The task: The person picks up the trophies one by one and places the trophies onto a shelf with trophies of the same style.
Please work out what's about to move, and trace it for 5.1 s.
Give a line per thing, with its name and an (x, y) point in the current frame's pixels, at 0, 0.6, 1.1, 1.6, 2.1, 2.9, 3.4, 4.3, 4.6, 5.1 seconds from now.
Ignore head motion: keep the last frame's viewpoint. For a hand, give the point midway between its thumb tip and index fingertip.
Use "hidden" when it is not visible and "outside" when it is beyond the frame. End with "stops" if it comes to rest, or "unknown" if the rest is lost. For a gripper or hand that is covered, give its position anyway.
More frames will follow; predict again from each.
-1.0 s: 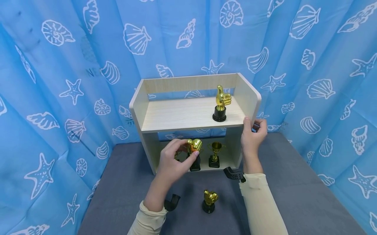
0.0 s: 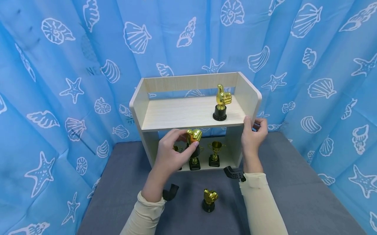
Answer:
gold thumbs-up trophy with black base: (194, 141) (194, 136) (194, 132) (194, 127) (194, 121) (195, 110) (197, 107) stops
left hand: (198, 138) (198, 133) (199, 129) (199, 124) (197, 115) (198, 103) (200, 99) (201, 98) (198, 98) (193, 108)

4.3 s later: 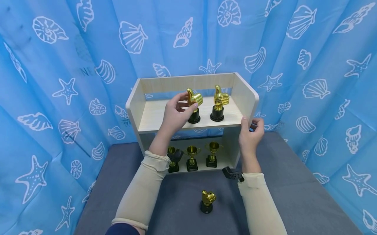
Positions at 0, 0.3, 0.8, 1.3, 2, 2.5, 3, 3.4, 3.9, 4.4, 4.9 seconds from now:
left hand: (198, 99) (195, 98) (190, 109) (186, 124) (192, 153) (196, 165) (202, 175) (205, 180) (208, 184) (212, 189) (213, 193)

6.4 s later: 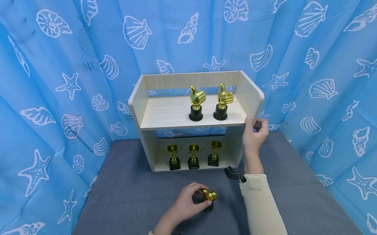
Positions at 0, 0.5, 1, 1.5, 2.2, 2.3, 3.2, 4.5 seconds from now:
gold thumbs-up trophy with black base: (209, 200) (207, 198) (203, 189) (199, 182) (197, 177) (196, 176) (193, 171) (190, 165)
left hand: (214, 196) (213, 193) (208, 184) (204, 177) (200, 172) (200, 172) (197, 167) (194, 162)

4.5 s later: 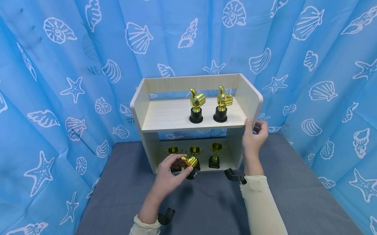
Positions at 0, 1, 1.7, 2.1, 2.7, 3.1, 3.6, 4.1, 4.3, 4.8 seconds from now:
gold thumbs-up trophy with black base: (190, 166) (187, 161) (187, 158) (187, 158) (187, 156) (188, 155) (186, 153) (185, 151) stops
left hand: (194, 163) (191, 157) (190, 154) (191, 153) (191, 152) (191, 150) (190, 149) (188, 147) stops

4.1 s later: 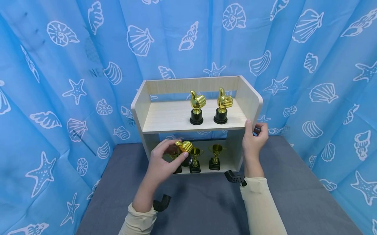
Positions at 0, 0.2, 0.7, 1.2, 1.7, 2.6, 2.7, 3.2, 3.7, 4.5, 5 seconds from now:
gold thumbs-up trophy with black base: (185, 152) (185, 152) (184, 151) (183, 149) (183, 146) (182, 141) (182, 141) (181, 138) (180, 137) (180, 135) (180, 133)
left hand: (189, 148) (188, 148) (188, 147) (187, 146) (186, 142) (185, 137) (184, 137) (184, 135) (184, 133) (184, 131) (183, 129)

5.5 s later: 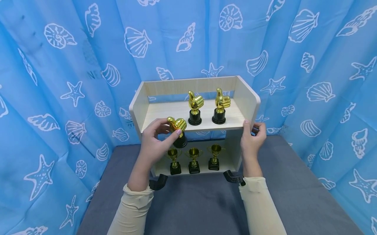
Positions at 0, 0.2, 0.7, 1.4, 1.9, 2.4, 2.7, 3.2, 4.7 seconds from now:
gold thumbs-up trophy with black base: (178, 132) (178, 131) (177, 130) (176, 128) (175, 126) (173, 123) (172, 122) (170, 120) (165, 114)
left hand: (182, 127) (181, 127) (181, 126) (180, 123) (178, 120) (177, 117) (175, 116) (173, 113) (167, 107)

